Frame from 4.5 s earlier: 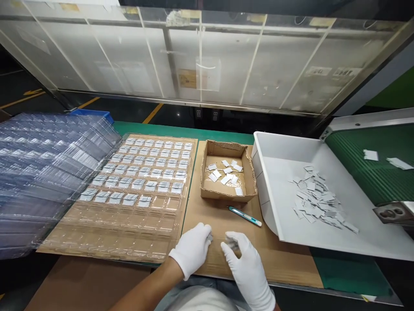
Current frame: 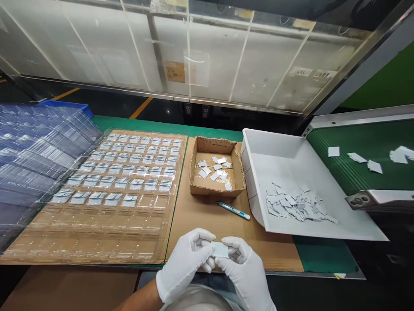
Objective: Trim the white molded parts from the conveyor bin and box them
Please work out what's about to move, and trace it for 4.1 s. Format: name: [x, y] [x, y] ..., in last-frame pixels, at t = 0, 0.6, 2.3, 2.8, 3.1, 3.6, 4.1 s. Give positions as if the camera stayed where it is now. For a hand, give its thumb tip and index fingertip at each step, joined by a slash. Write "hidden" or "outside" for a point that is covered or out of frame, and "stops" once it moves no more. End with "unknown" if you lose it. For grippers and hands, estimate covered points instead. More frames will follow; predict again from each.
small white molded part: hidden hidden hidden hidden [226, 223] [214, 238] [216, 240]
left hand: [218, 248]/[213, 241] [215, 246]/[211, 239] [221, 222]/[220, 189] unknown
right hand: [216, 261]/[221, 244] [216, 258]/[221, 244] [273, 202]/[270, 197] unknown

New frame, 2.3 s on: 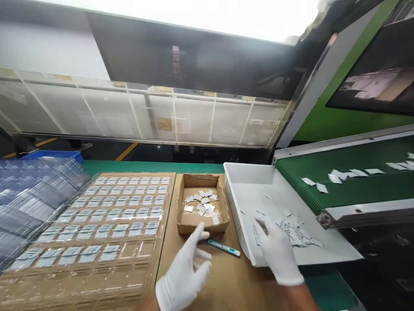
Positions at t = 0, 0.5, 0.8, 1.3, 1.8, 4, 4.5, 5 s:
small white molded part: hidden hidden [215, 263] [204, 285] [206, 288] hidden hidden hidden
small white molded part: hidden hidden hidden hidden hidden [235, 219] [207, 271] [209, 278]

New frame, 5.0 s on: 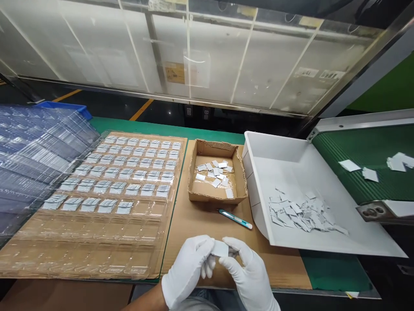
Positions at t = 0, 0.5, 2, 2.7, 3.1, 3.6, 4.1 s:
left hand: [217, 238]/[213, 260] [212, 245]/[216, 267] [211, 245]/[217, 264] [209, 244]/[215, 270] [211, 244]/[211, 269] [213, 242]/[209, 267] [212, 239]/[206, 267]
right hand: [223, 255]/[222, 242] [221, 262]/[223, 249] [216, 261]/[218, 255] [217, 263]/[216, 257] [217, 263]/[216, 256] [216, 247]/[214, 256] [215, 266]/[212, 246]

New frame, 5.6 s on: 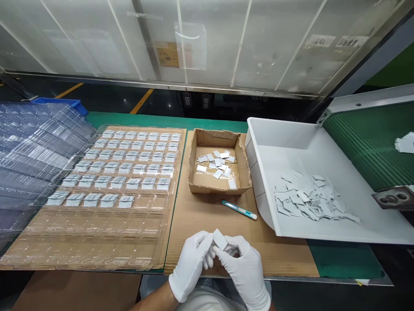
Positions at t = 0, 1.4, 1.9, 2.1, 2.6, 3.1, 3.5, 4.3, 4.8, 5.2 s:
small white molded part: [220, 239] [208, 221] stops
small white molded part: hidden hidden hidden hidden [253, 209] [226, 239] [224, 239] [224, 238] [222, 239] [219, 238]
right hand: [215, 246]/[220, 244] [218, 242]/[242, 212] [320, 185]/[318, 176] unknown

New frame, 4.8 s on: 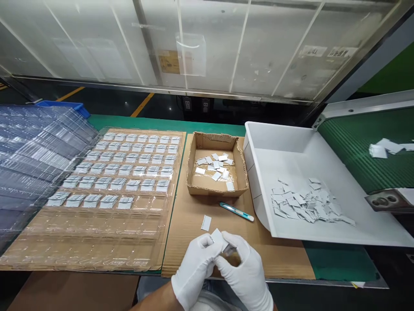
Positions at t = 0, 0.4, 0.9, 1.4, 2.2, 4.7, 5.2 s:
small white molded part: [219, 240] [216, 239] [218, 244] [217, 245] [217, 250] hidden hidden
left hand: [225, 242]/[217, 251] [222, 242]/[211, 259] [219, 233]/[211, 252] [211, 233]/[217, 256] [210, 238]/[216, 265] unknown
right hand: [218, 252]/[222, 237] [219, 250]/[215, 243] [220, 256]/[219, 240] [219, 253]/[221, 240] [219, 257]/[221, 245] [295, 157]/[293, 156] unknown

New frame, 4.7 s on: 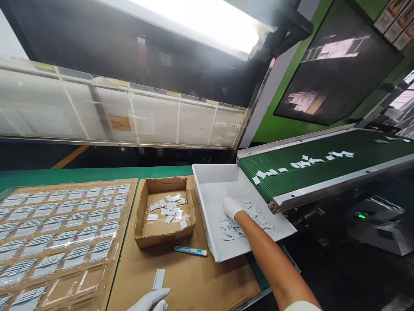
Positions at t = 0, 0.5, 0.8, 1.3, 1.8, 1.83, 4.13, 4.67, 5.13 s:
small white molded part: hidden hidden hidden [171, 285] [164, 303] [164, 303] hidden hidden hidden
small white molded part: hidden hidden hidden hidden hidden hidden [208, 222] [172, 289] [169, 299]

